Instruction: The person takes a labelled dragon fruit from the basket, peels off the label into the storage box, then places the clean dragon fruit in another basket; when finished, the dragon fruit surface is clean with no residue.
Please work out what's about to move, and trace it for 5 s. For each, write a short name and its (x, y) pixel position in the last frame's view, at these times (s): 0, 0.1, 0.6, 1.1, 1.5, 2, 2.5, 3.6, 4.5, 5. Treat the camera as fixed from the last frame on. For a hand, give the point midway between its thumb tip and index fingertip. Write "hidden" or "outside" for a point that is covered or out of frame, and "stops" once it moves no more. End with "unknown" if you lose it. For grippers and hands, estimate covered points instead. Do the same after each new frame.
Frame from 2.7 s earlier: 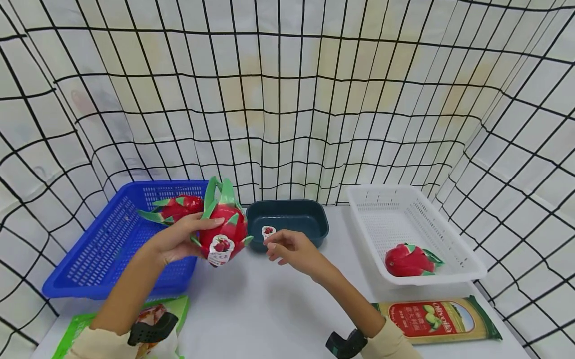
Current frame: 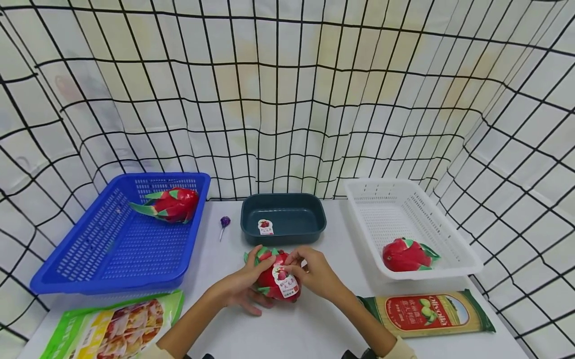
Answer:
white fruit label: (286, 281) (286, 281) (286, 283) (284, 289) (284, 289) (285, 295) (295, 305) (285, 217) (284, 225) (284, 225)
right hand: (275, 266) (275, 268) (275, 269) (275, 275) (273, 275) (279, 289) (282, 285) (279, 211) (278, 222) (278, 223)

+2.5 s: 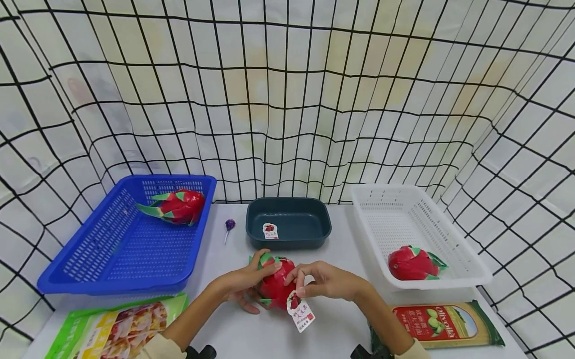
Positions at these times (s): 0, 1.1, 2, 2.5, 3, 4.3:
white fruit label: (300, 311) (290, 221) (289, 228) stops
right hand: (287, 291) (284, 215) (283, 226) (282, 227) (284, 225) (276, 229)

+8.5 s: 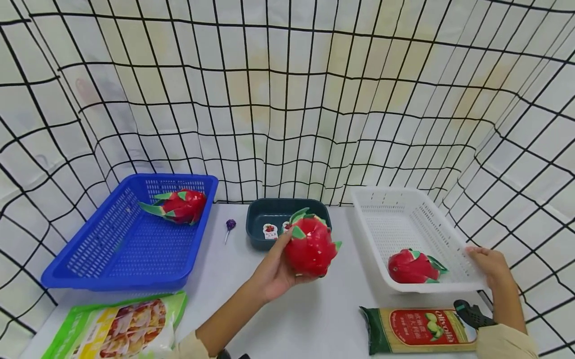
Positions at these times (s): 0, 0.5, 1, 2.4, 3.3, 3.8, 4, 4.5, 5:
red dragon fruit: (310, 245) (364, 232) (398, 229) hidden (416, 229) (422, 232) (422, 233) (416, 233) (416, 236)
left hand: (292, 233) (347, 220) (382, 217) unknown

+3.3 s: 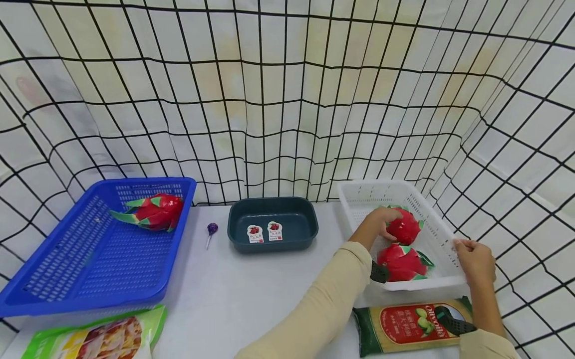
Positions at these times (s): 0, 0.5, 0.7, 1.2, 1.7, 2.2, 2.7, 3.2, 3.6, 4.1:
left hand: (386, 218) (394, 221) (391, 221) (382, 217) (368, 209) (352, 210) (328, 226) (308, 274) (268, 287) (176, 199)
right hand: (447, 241) (447, 242) (447, 241) (447, 243) (449, 245) (448, 242) (447, 241) (437, 220) (342, 208) (215, 248)

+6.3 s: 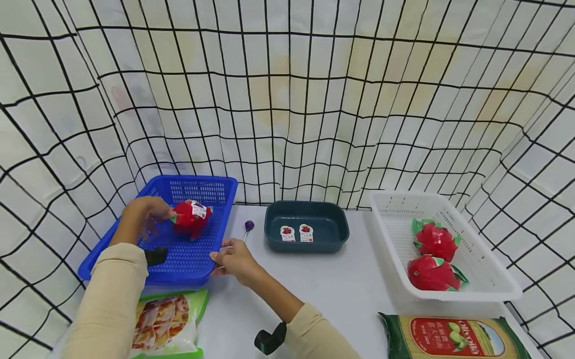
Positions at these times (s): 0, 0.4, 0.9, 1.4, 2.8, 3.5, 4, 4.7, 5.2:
red dragon fruit: (190, 218) (173, 224) (177, 225) (179, 225) (173, 226) (191, 201) (227, 205) (284, 279) (295, 288)
white fruit label: (199, 209) (168, 219) (172, 220) (171, 222) (166, 222) (175, 203) (211, 212) (279, 287) (295, 290)
left hand: (162, 214) (149, 213) (163, 221) (166, 219) (161, 218) (179, 191) (206, 191) (258, 260) (272, 275)
right hand: (204, 249) (202, 250) (204, 249) (204, 249) (205, 250) (223, 244) (263, 242) (306, 244) (311, 251)

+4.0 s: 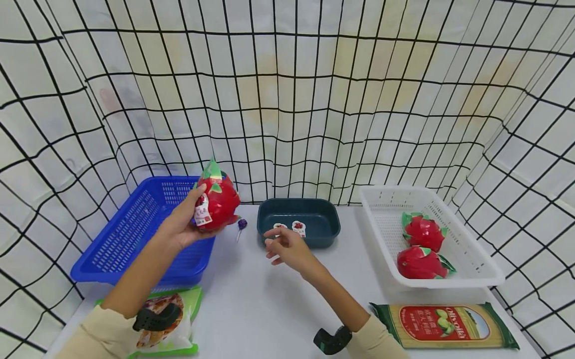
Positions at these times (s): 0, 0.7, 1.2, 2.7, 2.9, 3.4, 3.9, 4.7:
red dragon fruit: (217, 201) (274, 272) (285, 281) stops
white fruit label: (202, 210) (271, 282) (288, 285) (296, 283) (297, 283) stops
left hand: (197, 190) (251, 256) (265, 271) (259, 262) (265, 261) (270, 265) stops
right hand: (255, 238) (297, 239) (303, 246) (285, 267) (286, 268) (285, 272) stops

